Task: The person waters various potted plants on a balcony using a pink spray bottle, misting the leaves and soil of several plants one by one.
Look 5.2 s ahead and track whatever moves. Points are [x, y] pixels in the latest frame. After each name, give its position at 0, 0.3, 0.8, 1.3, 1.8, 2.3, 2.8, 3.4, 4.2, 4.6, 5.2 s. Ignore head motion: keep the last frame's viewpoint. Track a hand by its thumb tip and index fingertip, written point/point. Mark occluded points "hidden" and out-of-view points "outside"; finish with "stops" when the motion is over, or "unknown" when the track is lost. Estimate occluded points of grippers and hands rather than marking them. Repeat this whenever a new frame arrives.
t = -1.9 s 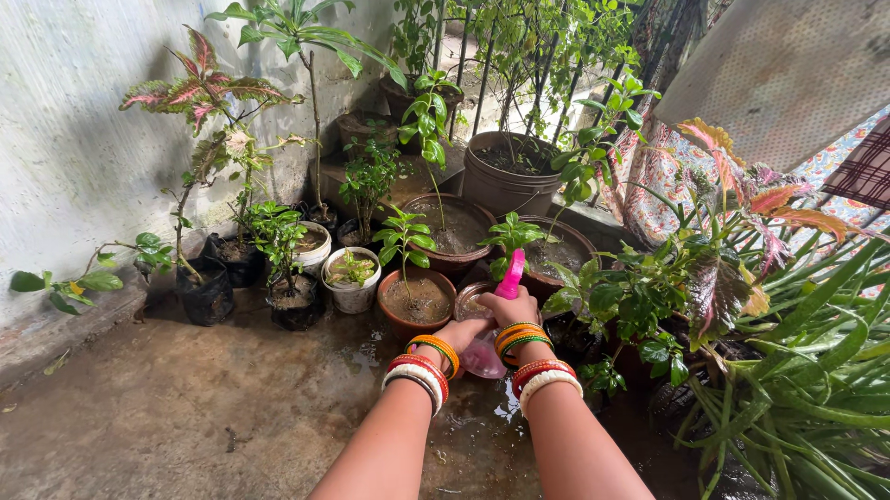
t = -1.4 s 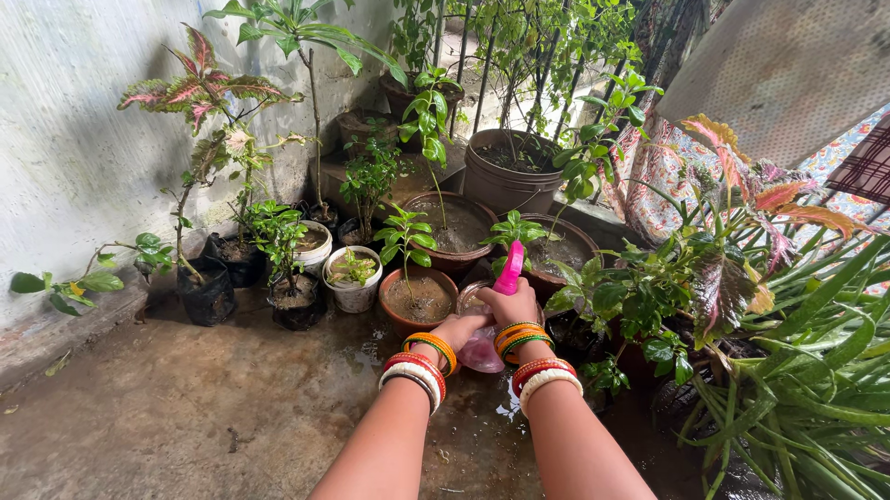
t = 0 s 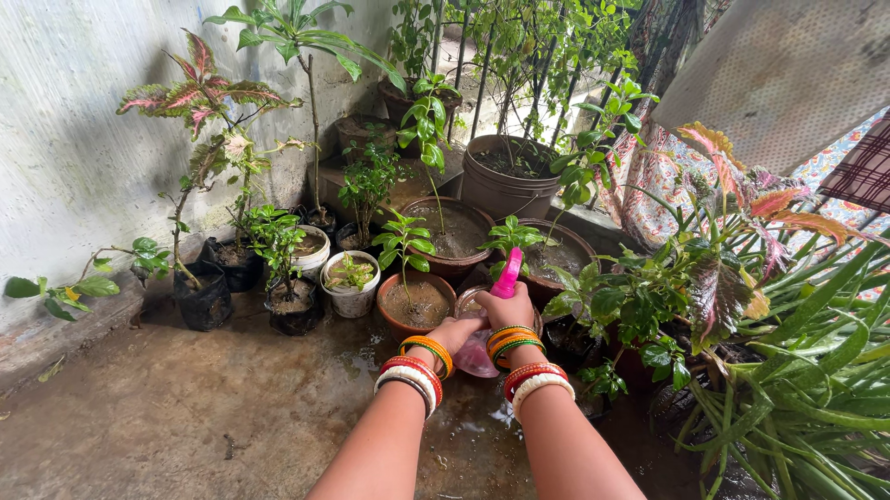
pink spray bottle: [491, 321] [489, 322] [491, 320] [490, 321] [489, 321] [489, 319] [488, 317] [404, 313] [398, 317] [401, 316] [411, 321]
left hand: [487, 315]/[486, 333] [488, 317]/[472, 330] [486, 319]/[460, 329] [488, 321]/[458, 327] [486, 320]/[463, 328] [486, 316]/[469, 330] [484, 316]/[459, 325] [403, 324]/[399, 326] [398, 326]/[392, 325] [406, 319]/[408, 321] [406, 326]/[408, 330]
right hand: [480, 296]/[500, 292] [478, 297]/[499, 290] [479, 297]/[498, 289] [478, 297]/[499, 289] [475, 295]/[495, 288] [474, 295]/[497, 288] [474, 296]/[495, 287] [380, 299]/[394, 266] [377, 303]/[390, 281] [380, 301]/[392, 273] [391, 304]/[405, 281]

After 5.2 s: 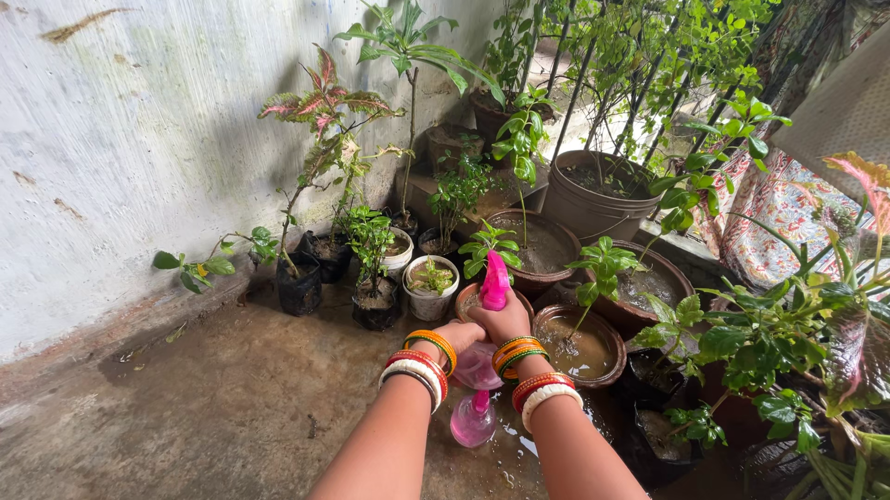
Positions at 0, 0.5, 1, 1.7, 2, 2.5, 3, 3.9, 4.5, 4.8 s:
pink spray bottle: [487, 331] [500, 338] [500, 336] [463, 345] [467, 341] [484, 299] [474, 279] [379, 325] stops
left hand: [482, 335]/[482, 339] [501, 340]/[503, 358] [497, 342]/[493, 352] [470, 349]/[468, 365] [470, 348]/[467, 355] [484, 310]/[467, 294] [482, 287]/[458, 268] [392, 307]/[378, 271] [389, 300]/[373, 284] [387, 296]/[364, 275]
right hand: [470, 311]/[485, 290] [485, 320]/[500, 308] [483, 318]/[498, 302] [449, 327]/[459, 313] [454, 325]/[462, 311] [484, 268]/[479, 257] [463, 318]/[473, 252] [375, 362]/[361, 320] [370, 361]/[364, 314] [368, 362]/[364, 315]

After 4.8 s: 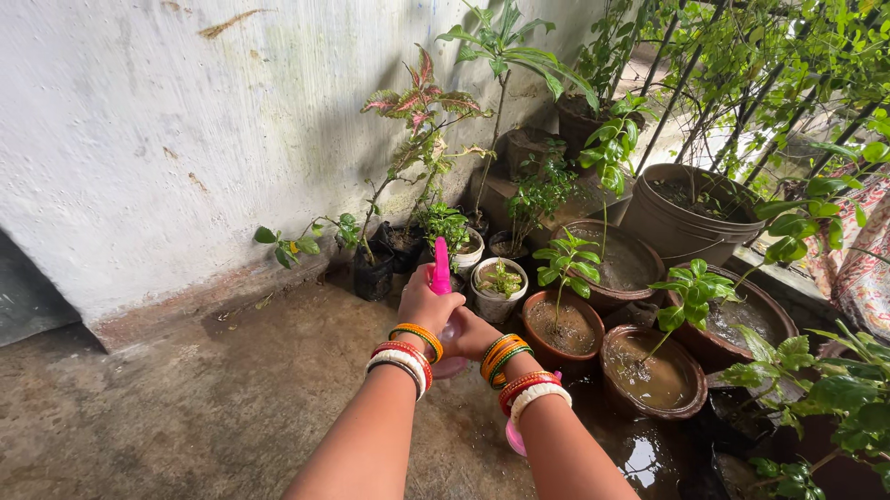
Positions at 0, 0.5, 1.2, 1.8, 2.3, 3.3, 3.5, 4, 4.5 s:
pink spray bottle: [444, 317] [446, 313] [448, 316] [449, 286] [445, 241] [434, 227] [434, 228] [439, 229] [459, 239]
left hand: [461, 295]/[440, 272] [465, 294]/[439, 266] [469, 298]/[446, 271] [473, 268]/[442, 241] [480, 211]/[443, 183] [458, 192]/[425, 171] [468, 193]/[436, 164] [479, 194]/[447, 180] [496, 204]/[464, 189]
right hand: [434, 357]/[433, 309] [436, 351]/[436, 302] [438, 355]/[437, 304] [436, 336]/[454, 276] [424, 288]/[443, 230] [410, 273]/[450, 212] [406, 278]/[447, 211] [415, 284]/[458, 210] [433, 289]/[473, 220]

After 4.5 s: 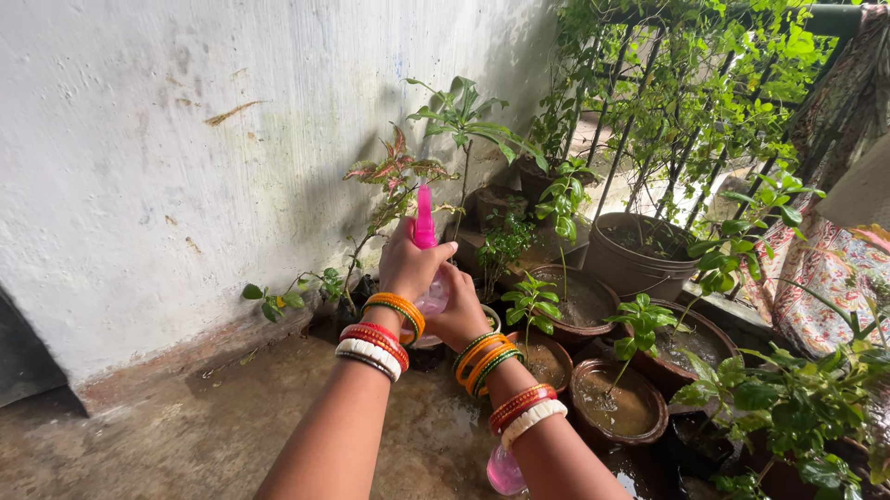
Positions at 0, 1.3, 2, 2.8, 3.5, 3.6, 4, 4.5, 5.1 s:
pink spray bottle: [426, 276] [346, 351] [406, 266] [414, 264] [424, 262] [421, 263] [455, 301] [449, 298] [457, 303]
left hand: [453, 245]/[427, 235] [361, 319]/[341, 314] [437, 230]/[405, 208] [442, 233]/[411, 213] [443, 259]/[447, 256] [439, 261]/[441, 258] [469, 305]/[466, 296] [463, 300]/[454, 289] [470, 303]/[465, 294]
right hand: [406, 322]/[438, 261] [334, 391]/[353, 341] [392, 312]/[406, 241] [399, 314]/[410, 247] [428, 300]/[451, 220] [441, 289]/[453, 225] [427, 279]/[444, 255] [427, 272]/[440, 255] [440, 281]/[452, 260]

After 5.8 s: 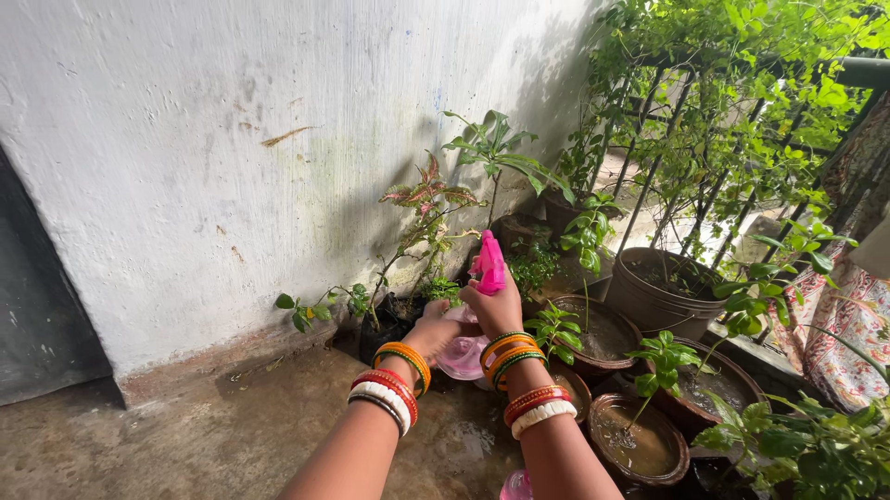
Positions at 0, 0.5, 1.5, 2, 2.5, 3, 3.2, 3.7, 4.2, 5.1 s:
pink spray bottle: [473, 317] [459, 318] [464, 345] [454, 355] [453, 356] [455, 349] [453, 352] [448, 348] [452, 350] [464, 370]
left hand: [479, 324]/[450, 300] [434, 309]/[448, 318] [449, 335]/[458, 347] [443, 340]/[459, 349] [441, 344]/[454, 355] [430, 340]/[433, 361] [425, 342]/[432, 363] [434, 335]/[447, 356] [435, 337]/[445, 360] [453, 358]/[459, 388]
right hand: [464, 290]/[476, 262] [441, 303]/[466, 263] [444, 317]/[460, 299] [441, 335]/[454, 313] [441, 335]/[454, 316] [431, 338]/[453, 299] [425, 340]/[451, 298] [429, 333]/[448, 302] [433, 334]/[451, 306] [451, 352]/[462, 338]

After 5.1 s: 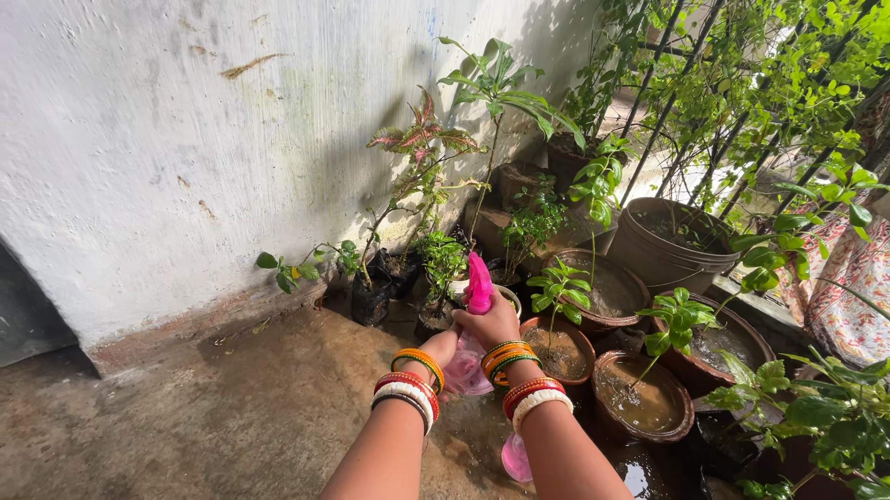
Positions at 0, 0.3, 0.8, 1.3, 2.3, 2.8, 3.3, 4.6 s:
pink spray bottle: [471, 333] [475, 340] [479, 345] [479, 345] [527, 358] [526, 359] [514, 361] [552, 301]
left hand: [459, 322]/[465, 352] [456, 336]/[466, 352] [460, 343]/[462, 355] [461, 343]/[460, 355] [509, 342]/[506, 354] [541, 389]/[524, 353] [527, 397]/[510, 351] [548, 353]/[526, 287]
right hand: [457, 316]/[469, 300] [459, 321]/[468, 305] [461, 325]/[469, 310] [463, 326]/[472, 311] [518, 329]/[519, 325] [515, 333]/[519, 329] [500, 334]/[504, 325] [531, 277]/[555, 262]

